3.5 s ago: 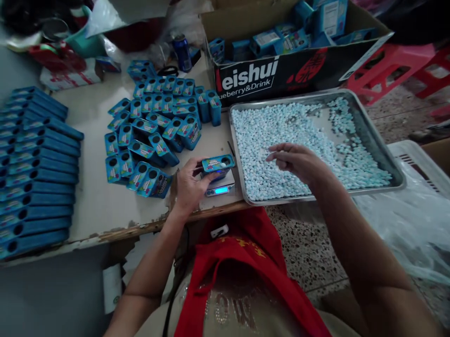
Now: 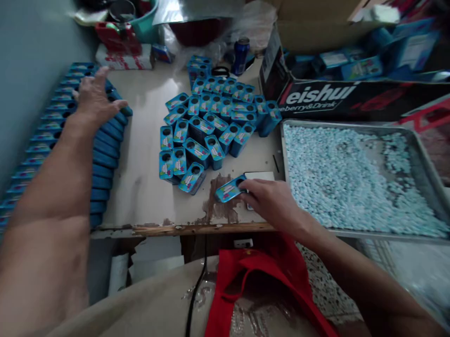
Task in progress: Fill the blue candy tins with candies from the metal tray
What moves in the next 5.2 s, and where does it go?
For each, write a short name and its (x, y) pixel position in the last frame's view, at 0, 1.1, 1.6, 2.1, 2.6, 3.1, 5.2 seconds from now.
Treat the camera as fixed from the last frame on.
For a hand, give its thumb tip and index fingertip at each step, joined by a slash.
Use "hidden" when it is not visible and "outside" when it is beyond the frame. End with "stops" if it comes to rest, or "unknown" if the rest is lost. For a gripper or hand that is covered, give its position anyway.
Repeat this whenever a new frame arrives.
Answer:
blue candy tin: (118, 106) (127, 101) stops
blue candy tin: (231, 189) (267, 180) (268, 179) (299, 175) (309, 174) (298, 177) (298, 182)
left hand: (132, 103)/(103, 70) (199, 188)/(193, 169) (268, 188)/(257, 163) (310, 185)/(312, 169) (316, 185)/(316, 168) (302, 186)/(302, 170) (285, 182)/(301, 175)
right hand: (242, 193)/(239, 193) (331, 176)/(331, 184) (336, 154)/(326, 168) (401, 129)/(359, 149) (444, 127)/(384, 148) (393, 126)/(368, 148) unknown

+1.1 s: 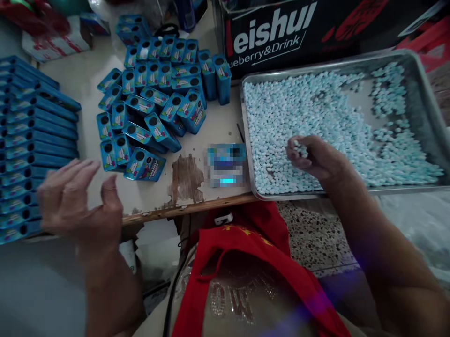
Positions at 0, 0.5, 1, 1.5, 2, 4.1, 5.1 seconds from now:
blue candy tin: (226, 156) (227, 155) (252, 146) (263, 142) (250, 147) (248, 153) (240, 143)
left hand: (123, 181)/(103, 163) (220, 165)/(204, 141) (257, 154)/(253, 136) (267, 154)/(260, 134) (251, 158)/(245, 140) (237, 156)/(248, 146) (227, 148)/(243, 138)
right hand: (289, 140)/(292, 148) (287, 113)/(281, 132) (321, 60)/(290, 101) (377, 43)/(320, 92) (325, 58)/(306, 97) unknown

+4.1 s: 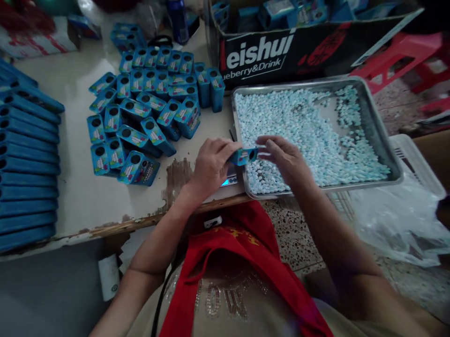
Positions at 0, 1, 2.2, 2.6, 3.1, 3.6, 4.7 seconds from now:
blue candy tin: (243, 156) (238, 146) (217, 162) (217, 164) (217, 164) (219, 162) outside
blue candy tin: (139, 169) (139, 169) (139, 169) (139, 169) (139, 169) (139, 169) (136, 181)
left hand: (233, 159)/(244, 149) (223, 152)/(239, 142) (221, 171)/(212, 156) (207, 181)/(196, 156) (205, 176)/(192, 153) (212, 174)/(211, 147) outside

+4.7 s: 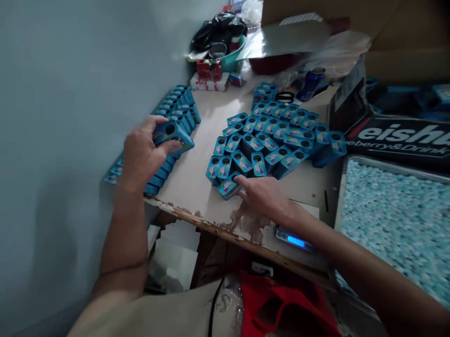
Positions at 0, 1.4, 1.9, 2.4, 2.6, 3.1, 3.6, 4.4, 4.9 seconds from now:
blue candy tin: (229, 186) (312, 216) stops

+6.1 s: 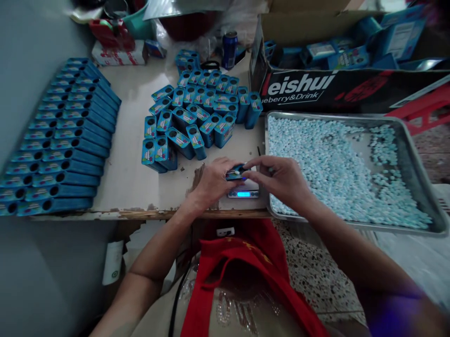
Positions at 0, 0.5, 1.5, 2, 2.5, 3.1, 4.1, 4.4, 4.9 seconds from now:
blue candy tin: (236, 173) (211, 165) (94, 88) hidden hidden hidden hidden hidden hidden
blue candy tin: (224, 130) (224, 130) (242, 160) (252, 177) (247, 171) (249, 169) (249, 169) (249, 169) (313, 143)
left hand: (241, 180)/(244, 165) (219, 172)/(216, 153) (106, 71)/(107, 84) (136, 113)/(129, 105) (136, 169)/(130, 162) (190, 173)/(191, 167) (216, 178)/(217, 163) (238, 181)/(234, 161) (301, 151)/(310, 155)
right hand: (237, 171)/(243, 172) (275, 133)/(276, 138) unknown

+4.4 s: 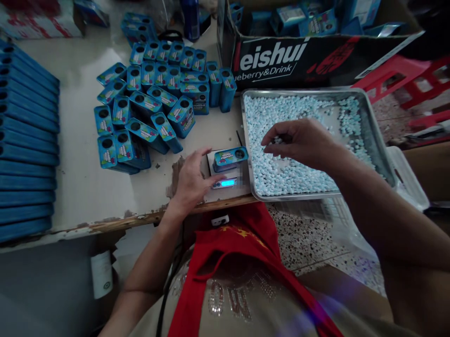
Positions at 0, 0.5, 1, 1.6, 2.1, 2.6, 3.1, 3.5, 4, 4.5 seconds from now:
blue candy tin: (230, 159) (290, 125) (281, 132) (249, 135) (234, 161) stops
left hand: (220, 172)/(213, 152) (279, 134)/(287, 138) (267, 133)/(278, 137) (242, 143)/(229, 129) (212, 170)/(197, 153) (215, 195)/(217, 199) (202, 184)/(203, 185) (202, 183)/(204, 182) (216, 173)/(209, 166) (231, 170)/(218, 142)
right hand: (261, 151)/(262, 150) (284, 131)/(276, 139) (276, 135)/(271, 135) (269, 145)/(271, 137) (265, 151)/(270, 146) (263, 153)/(266, 150) (244, 152)/(252, 156) (238, 150)/(247, 154) (239, 141)/(246, 148) (258, 121)/(259, 120)

